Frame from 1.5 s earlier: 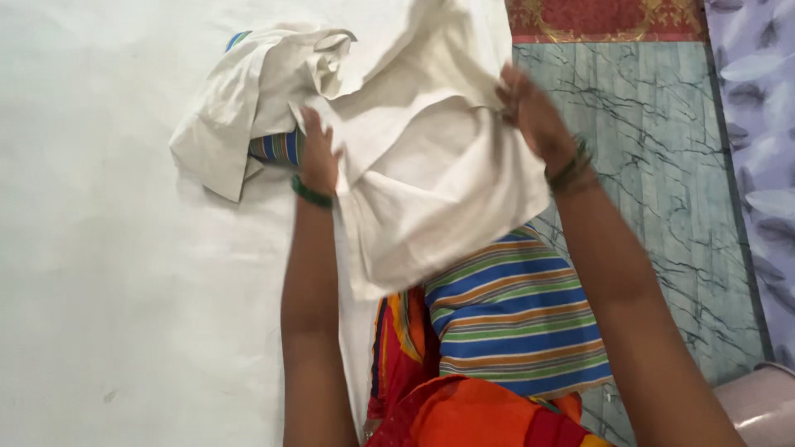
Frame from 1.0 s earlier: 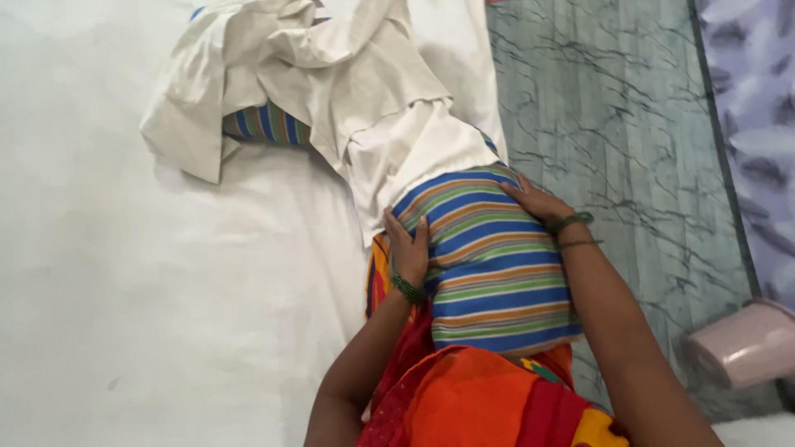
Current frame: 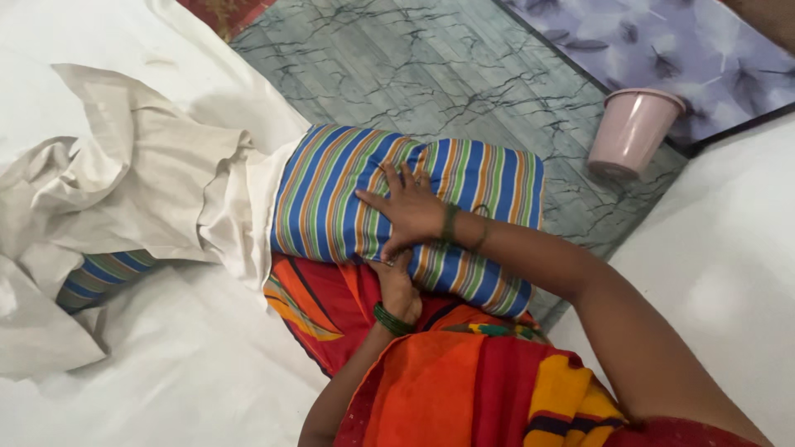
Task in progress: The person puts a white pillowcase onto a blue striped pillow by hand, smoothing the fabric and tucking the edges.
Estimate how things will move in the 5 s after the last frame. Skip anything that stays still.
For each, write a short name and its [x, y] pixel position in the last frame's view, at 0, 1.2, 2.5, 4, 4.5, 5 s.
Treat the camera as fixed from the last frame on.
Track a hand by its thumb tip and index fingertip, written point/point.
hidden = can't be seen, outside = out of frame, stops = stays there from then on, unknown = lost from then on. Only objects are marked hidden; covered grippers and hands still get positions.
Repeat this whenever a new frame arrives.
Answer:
blue striped pillow: [410, 217] [423, 207] [415, 227] [353, 282] [378, 246] [375, 256]
white pillowcase: [186, 180] [205, 195] [206, 221] [200, 257] [210, 234] [220, 226]
left hand: [410, 253]/[367, 246] [294, 239]/[273, 232] [267, 275]/[262, 262] [221, 325]/[208, 282] [226, 292]/[202, 271] [219, 270]/[214, 275]
right hand: [387, 263]/[360, 193] [430, 215]/[432, 191] [398, 230]/[405, 207] [356, 265]/[350, 246] [362, 234]/[371, 216] [337, 279]/[313, 238]

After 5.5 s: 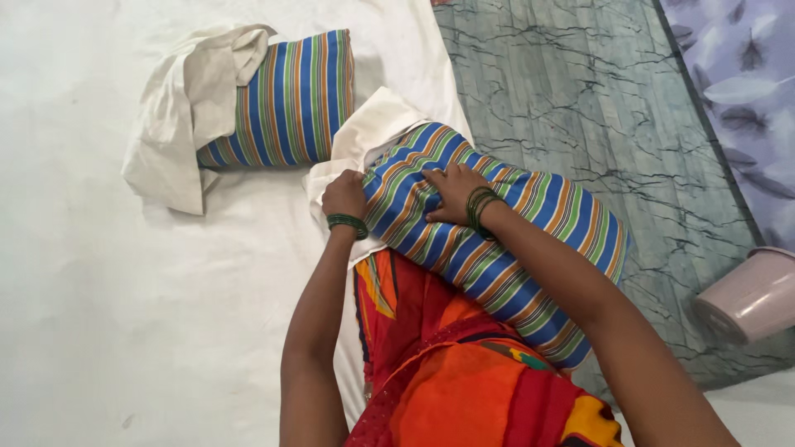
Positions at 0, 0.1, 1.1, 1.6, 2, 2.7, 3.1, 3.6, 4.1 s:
blue striped pillow: [499, 236] [500, 233] [498, 231] [505, 239] [495, 253] [527, 259] [517, 239] [519, 232] [525, 233]
white pillowcase: [363, 139] [360, 139] [360, 155] [362, 186] [341, 194] [411, 169] [404, 150] [412, 149] [415, 144]
left hand: [358, 173]/[358, 178] [364, 172]/[364, 176] [374, 219]/[369, 216] [409, 256]/[396, 261] [407, 124]/[399, 124] [538, 223]/[531, 221] [432, 201]/[418, 171] [396, 192]/[389, 187] [398, 169]/[390, 169]
right hand: [427, 222]/[425, 172] [427, 216]/[430, 169] [454, 174]/[478, 128] [462, 192]/[471, 155] [450, 227]/[458, 164] [496, 212]/[497, 216] [495, 171]/[493, 150] [425, 242]/[420, 182] [441, 190]/[442, 171]

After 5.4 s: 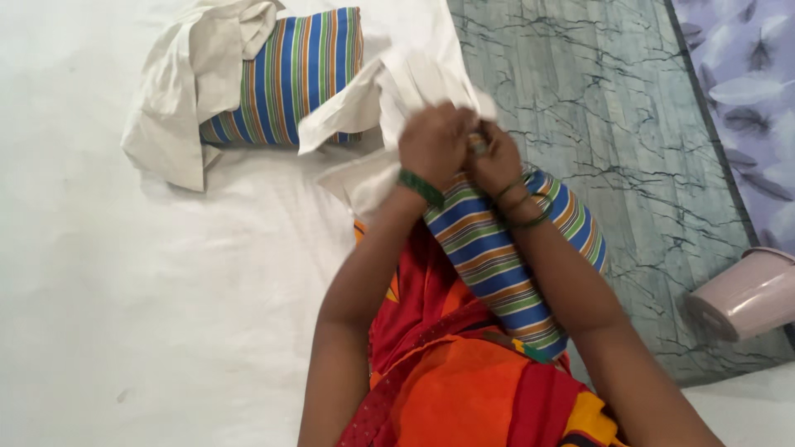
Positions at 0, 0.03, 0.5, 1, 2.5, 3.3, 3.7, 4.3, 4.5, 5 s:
blue striped pillow: [503, 248] [503, 248] [511, 259] [514, 260] [499, 250] [552, 219] [553, 206] [541, 214] [577, 220] [592, 198]
white pillowcase: [397, 124] [400, 123] [426, 146] [463, 134] [393, 168] [417, 96] [400, 141] [394, 156] [438, 158] [440, 129]
left hand: [470, 117]/[469, 120] [477, 131]/[474, 134] [475, 208]/[471, 194] [476, 211]/[476, 208] [463, 156]/[462, 152] [449, 151]/[452, 144] [454, 173]/[427, 145] [456, 162]/[454, 160] [537, 206]/[535, 203] [493, 215]/[481, 188]
right hand: [451, 152]/[462, 118] [450, 160]/[458, 126] [443, 179]/[446, 150] [487, 154]/[497, 127] [483, 165]/[492, 180] [500, 157]/[524, 128] [459, 212]/[470, 175] [435, 213]/[431, 190] [450, 204]/[454, 183] [472, 154]/[475, 141]

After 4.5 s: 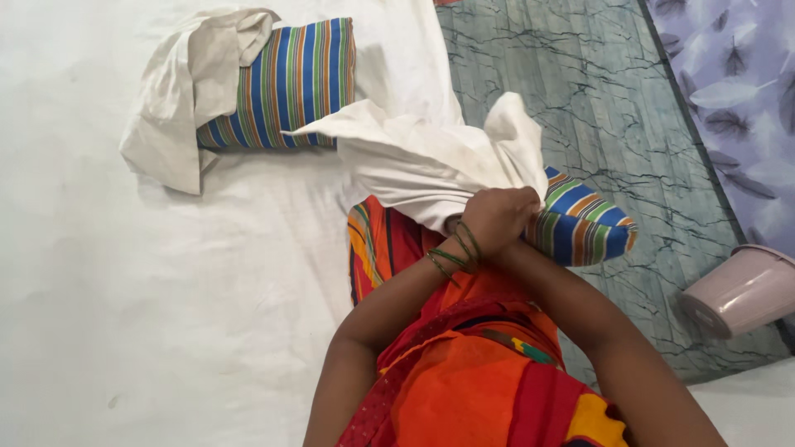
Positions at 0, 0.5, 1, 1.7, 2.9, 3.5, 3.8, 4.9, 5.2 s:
blue striped pillow: [571, 221] [586, 200] [512, 244] [464, 232] [484, 290] [463, 254] [450, 251] [490, 256] [484, 270]
white pillowcase: [435, 161] [436, 134] [480, 101] [447, 126] [489, 138] [532, 181] [551, 177] [432, 155] [443, 153]
left hand: [532, 207]/[531, 204] [490, 215]/[477, 189] [402, 178]/[421, 159] [403, 212]/[394, 215] [560, 167]/[553, 161] [548, 253]/[544, 238] [597, 324]/[602, 315] [485, 175]/[484, 162] [510, 195]/[514, 178]
right hand: [447, 207]/[451, 186] [468, 158]/[471, 146] [603, 107]/[605, 107] [446, 194]/[462, 164] [536, 194]/[548, 169] [508, 233]/[523, 207] [542, 321]/[542, 301] [577, 205]/[578, 210] [480, 233]/[478, 221]

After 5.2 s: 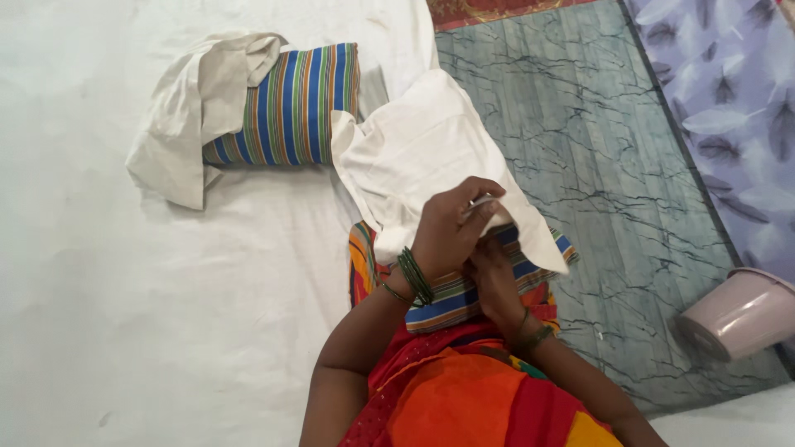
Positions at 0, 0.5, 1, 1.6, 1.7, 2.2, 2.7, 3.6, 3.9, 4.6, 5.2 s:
blue striped pillow: [472, 279] [470, 281] [470, 281] [470, 281] [467, 270] [483, 270] [514, 254] [476, 271] [459, 254] [436, 226] hidden
white pillowcase: [432, 168] [428, 170] [431, 173] [432, 164] [431, 163] [434, 164] [434, 169] [442, 176] [437, 167] [438, 160] [432, 143]
left hand: [495, 207]/[499, 192] [446, 206]/[455, 200] [435, 191]/[446, 172] [447, 218]/[443, 210] [437, 214]/[433, 210] [438, 236]/[433, 221] [450, 249]/[458, 242] [424, 247]/[433, 245] [419, 231]/[381, 226] [394, 198]/[433, 190] [376, 172]/[402, 153]
right hand: [471, 246]/[469, 234] [475, 260]/[466, 244] [475, 270]/[465, 256] [471, 238]/[465, 221] [457, 245]/[453, 225] [434, 261]/[438, 254] [442, 209]/[439, 200] [470, 227]/[465, 219] [477, 239]/[469, 230] [470, 219]/[467, 209] [442, 272]/[453, 238]

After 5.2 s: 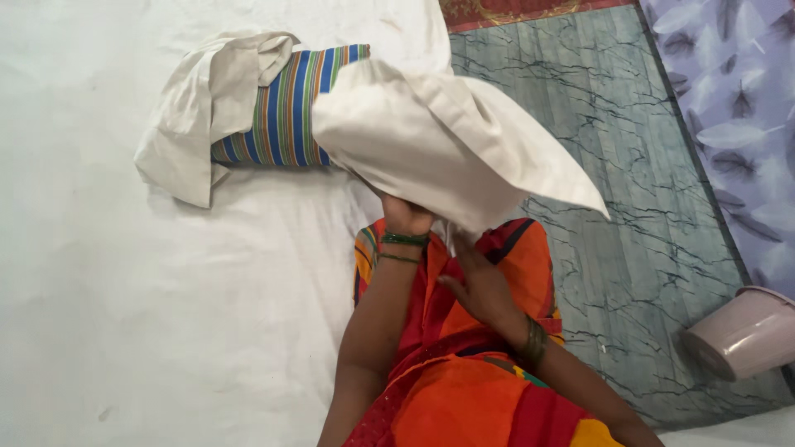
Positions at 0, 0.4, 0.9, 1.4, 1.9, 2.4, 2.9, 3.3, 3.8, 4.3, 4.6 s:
white pillowcase: [441, 143] [449, 137] [460, 169] [463, 168] [445, 209] [452, 211] [406, 183] [419, 210] [410, 207] [419, 211] [423, 209]
left hand: [383, 170]/[411, 151] [412, 179]/[434, 168] [436, 189]/[455, 177] [452, 208]/[464, 193] [369, 224]/[368, 227] [413, 204]/[397, 203] [375, 106]/[366, 106] [431, 214]/[419, 177] [427, 255]/[408, 201] [350, 240]/[358, 237] [353, 232]/[351, 230]
right hand: [444, 274]/[457, 241] [441, 196]/[452, 170] [426, 265]/[423, 259] [428, 261]/[428, 256] [509, 185]/[521, 173] [511, 185]/[508, 206] [458, 231]/[456, 226] [442, 245]/[436, 238] [522, 211]/[522, 211] [512, 192]/[503, 197] [502, 194]/[501, 179]

